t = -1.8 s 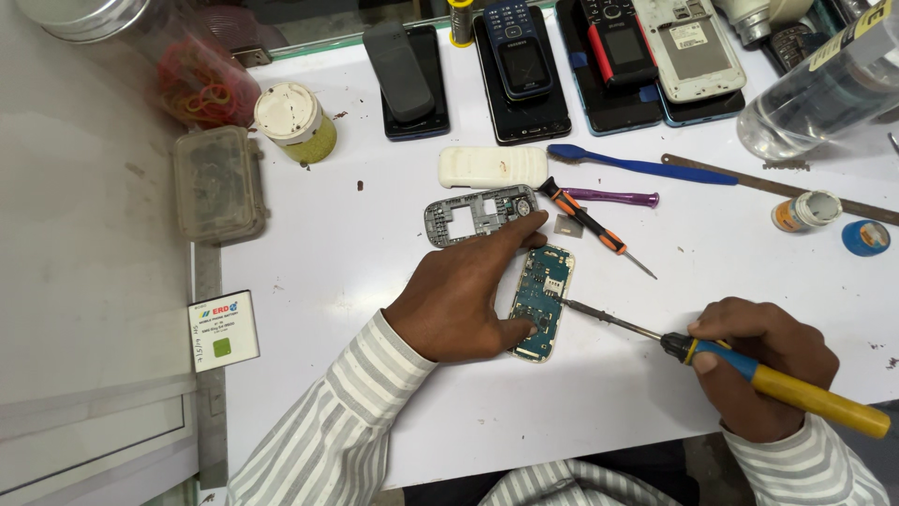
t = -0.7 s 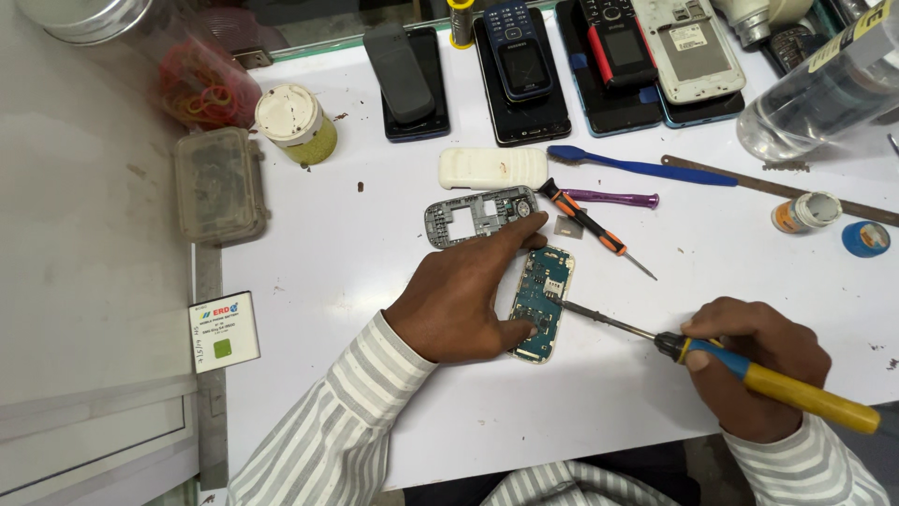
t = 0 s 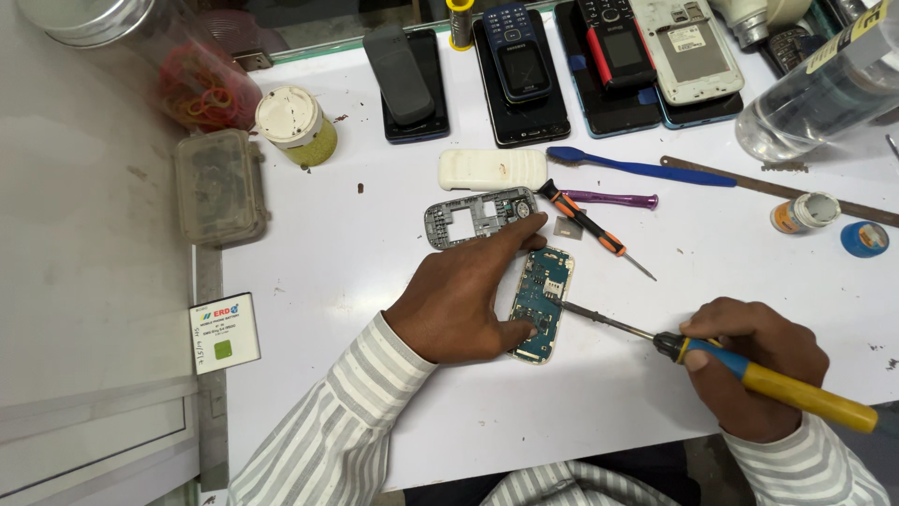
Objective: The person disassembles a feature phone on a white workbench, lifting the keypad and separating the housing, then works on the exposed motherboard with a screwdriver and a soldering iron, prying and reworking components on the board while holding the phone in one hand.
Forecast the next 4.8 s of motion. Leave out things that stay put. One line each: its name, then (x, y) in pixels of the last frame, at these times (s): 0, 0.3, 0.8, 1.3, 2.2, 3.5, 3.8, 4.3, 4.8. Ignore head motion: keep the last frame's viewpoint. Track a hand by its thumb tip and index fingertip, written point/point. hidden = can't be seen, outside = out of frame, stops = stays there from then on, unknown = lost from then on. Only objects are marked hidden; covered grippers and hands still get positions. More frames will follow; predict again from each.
white feature phone with exposed circuit board: (541, 305) (541, 305) (539, 304) (549, 287) (523, 242) stops
yellow and blue soldering iron: (722, 360) (723, 359) (723, 360) (745, 313) (754, 317) (734, 325) stops
left hand: (525, 335)/(535, 213) (524, 336)/(535, 213) (525, 333)/(537, 214) (555, 324)/(519, 282) (542, 256)/(543, 230) (540, 275)/(546, 235) stops
right hand: (687, 345)/(699, 325) (688, 345)/(701, 326) (692, 346)/(703, 328) (721, 306)/(733, 273) (705, 303)/(740, 268) (685, 308)/(713, 276) stops

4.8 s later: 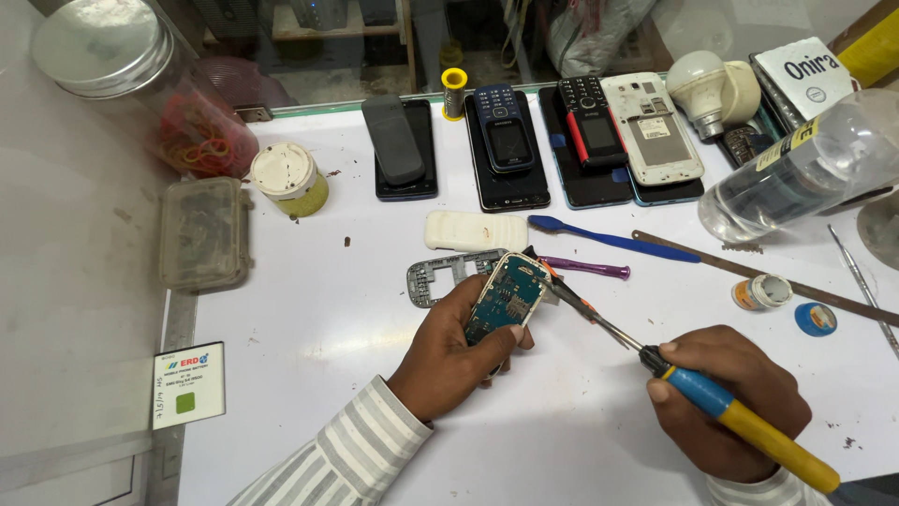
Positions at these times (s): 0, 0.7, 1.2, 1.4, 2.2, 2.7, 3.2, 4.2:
right hand: (654, 375)/(680, 345) (654, 376)/(677, 346) (655, 377)/(679, 346) (653, 381)/(674, 347) (642, 381)/(664, 352) (642, 379)/(663, 351) (640, 376)/(660, 349) (655, 370)/(678, 343)

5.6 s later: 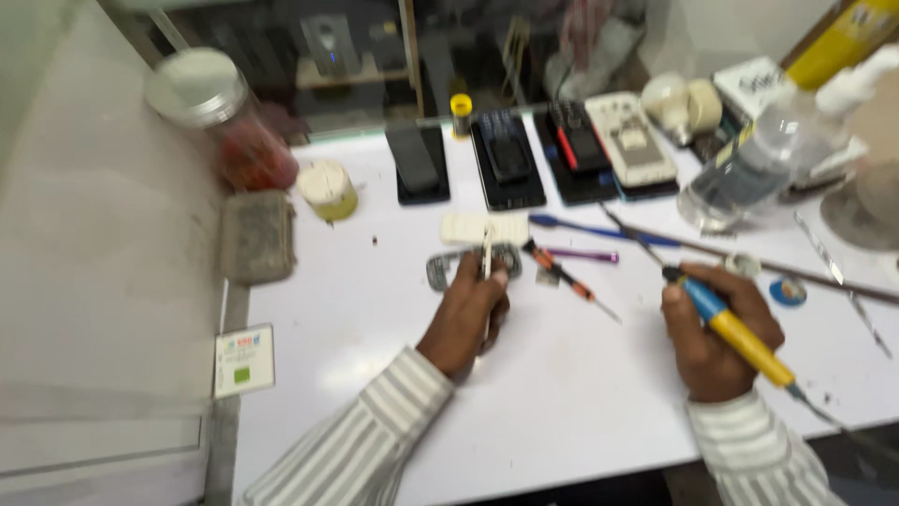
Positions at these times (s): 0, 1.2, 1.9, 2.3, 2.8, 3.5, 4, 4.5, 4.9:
white feature phone with exposed circuit board: (486, 274) (520, 295) (417, 234) (525, 319) (545, 366) (533, 455) (536, 407) (538, 395) (542, 382)
yellow and blue soldering iron: (705, 301) (761, 318) (771, 298) (700, 307) (710, 335) (725, 424) (706, 401) (715, 397) (725, 398)
left hand: (498, 279)/(506, 273) (526, 290)/(533, 283) (407, 217)/(429, 208) (536, 321)/(545, 302) (558, 375)/(566, 356) (540, 479)/(533, 466) (548, 424)/(558, 410) (552, 403)/(565, 389) (549, 386)/(566, 370)
right hand: (673, 290)/(689, 274) (713, 311)/(737, 291) (727, 285)/(748, 271) (662, 290)/(680, 270) (669, 327)/(686, 301) (685, 397)/(696, 387) (664, 382)/(682, 367) (677, 373)/(689, 364) (686, 373)/(698, 365)

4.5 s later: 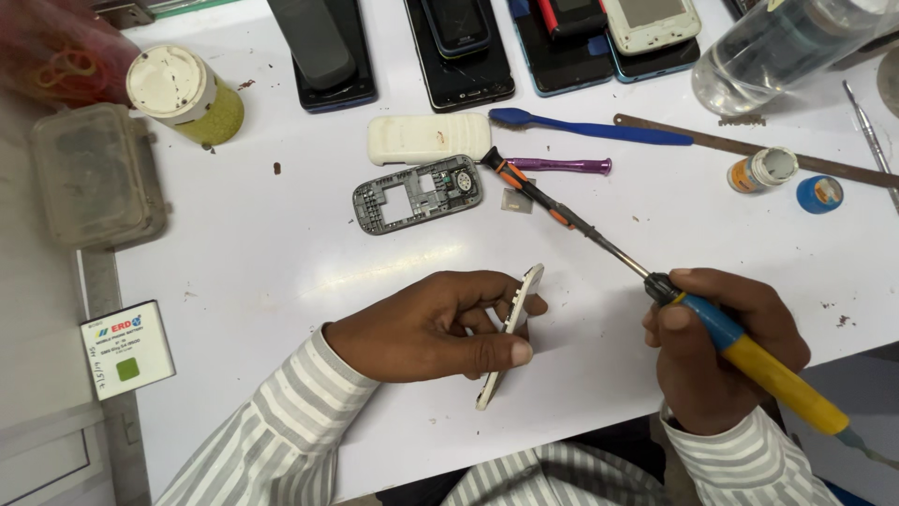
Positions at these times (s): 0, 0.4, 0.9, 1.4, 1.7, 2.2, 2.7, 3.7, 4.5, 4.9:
white feature phone with exposed circuit board: (510, 336) (514, 320) (514, 312) (514, 289) (505, 268) (483, 240) (500, 251) (486, 227) (485, 227) (471, 223)
yellow and blue soldering iron: (712, 322) (718, 321) (722, 322) (724, 323) (722, 324) (722, 322) (744, 330) (708, 360) (683, 365) (776, 299)
left hand: (526, 351)/(541, 321) (521, 332)/(542, 298) (516, 336)/(542, 285) (504, 316)/(531, 253) (480, 254)/(533, 248) (443, 210)/(507, 236) (501, 285)/(490, 219) (493, 266)/(491, 213) (479, 279)/(486, 208) (466, 270)/(470, 204)
right hand: (671, 298)/(684, 283) (681, 296)/(694, 283) (690, 299)/(702, 286) (691, 299)/(708, 282) (689, 301)/(706, 281) (691, 300)/(708, 280) (706, 307)/(742, 283) (663, 339)/(700, 309) (648, 346)/(674, 308) (799, 308)/(768, 277)

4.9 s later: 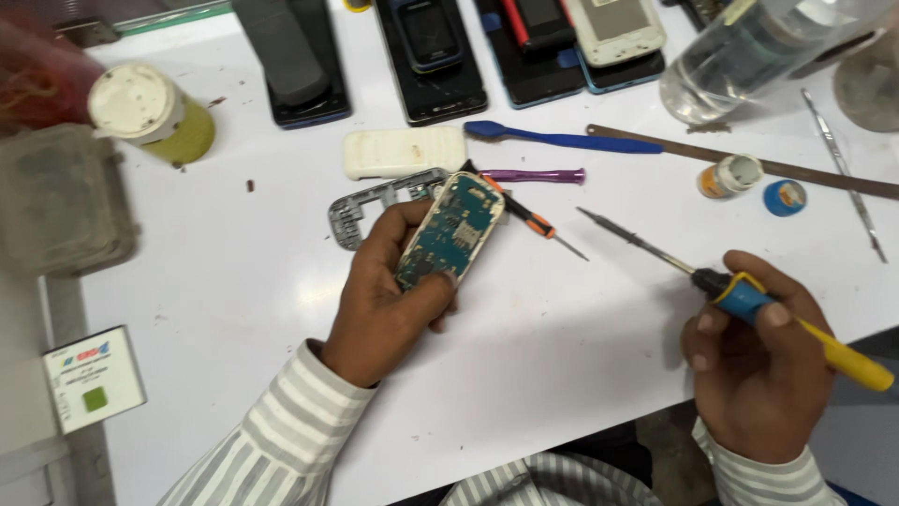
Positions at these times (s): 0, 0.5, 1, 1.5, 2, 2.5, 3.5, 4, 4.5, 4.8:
white feature phone with exposed circuit board: (451, 235) (446, 249) (593, 267) (813, 297) outside outside outside (858, 330) (676, 336) (597, 339)
yellow and blue soldering iron: (749, 301) (846, 318) outside outside outside outside outside outside hidden hidden
left hand: (448, 282)/(450, 216) (448, 284)/(446, 221) (598, 295)/(599, 235) (822, 325)/(829, 283) outside (896, 355)/outside (895, 373)/(894, 327) (866, 365)/(868, 321) (645, 326)/(662, 320) (561, 337)/(582, 330)
right hand: (773, 308)/(742, 278) (850, 330)/(829, 316) outside outside outside outside outside outside/(857, 328) (724, 331)/(687, 317) (638, 325)/(606, 319)

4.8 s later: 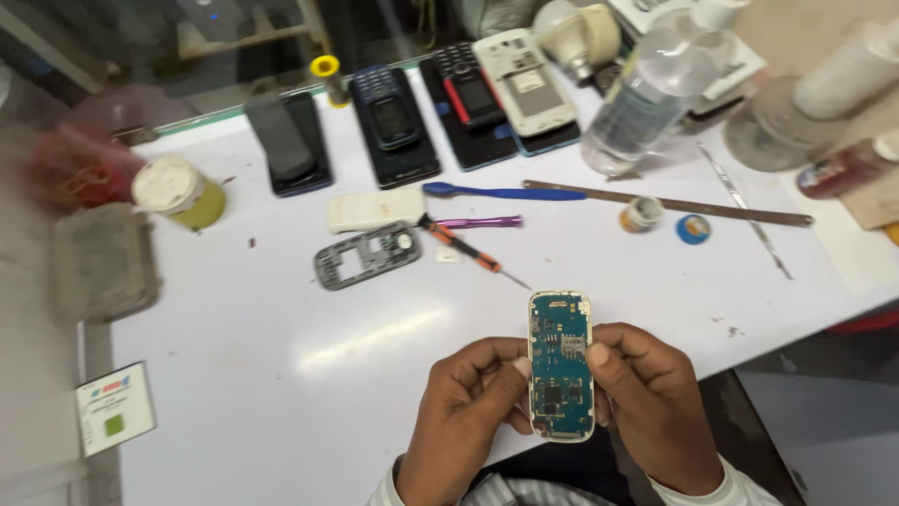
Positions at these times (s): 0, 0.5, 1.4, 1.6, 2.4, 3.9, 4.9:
white feature phone with exposed circuit board: (560, 365) (471, 350) (454, 356) (439, 344) (404, 289) (451, 312) (436, 303)
orange and black screwdriver: (466, 249) (466, 249) (466, 249) (466, 249) (466, 249) (623, 295) (620, 335)
purple precision screwdriver: (478, 222) (478, 222) (489, 228) (528, 216) (487, 202) (502, 200) (502, 200)
left hand: (523, 362)/(545, 357) (452, 348)/(472, 354) (402, 332)/(477, 330) (387, 310)/(466, 300) (351, 244)/(438, 252) (384, 246)/(492, 285) (378, 248)/(462, 275)
right hand: (597, 350)/(571, 349) (545, 293)/(538, 277) (529, 236)/(530, 218) (567, 228)/(573, 210) (495, 210)/(498, 195) (591, 293)/(605, 270) (578, 337)/(585, 319)

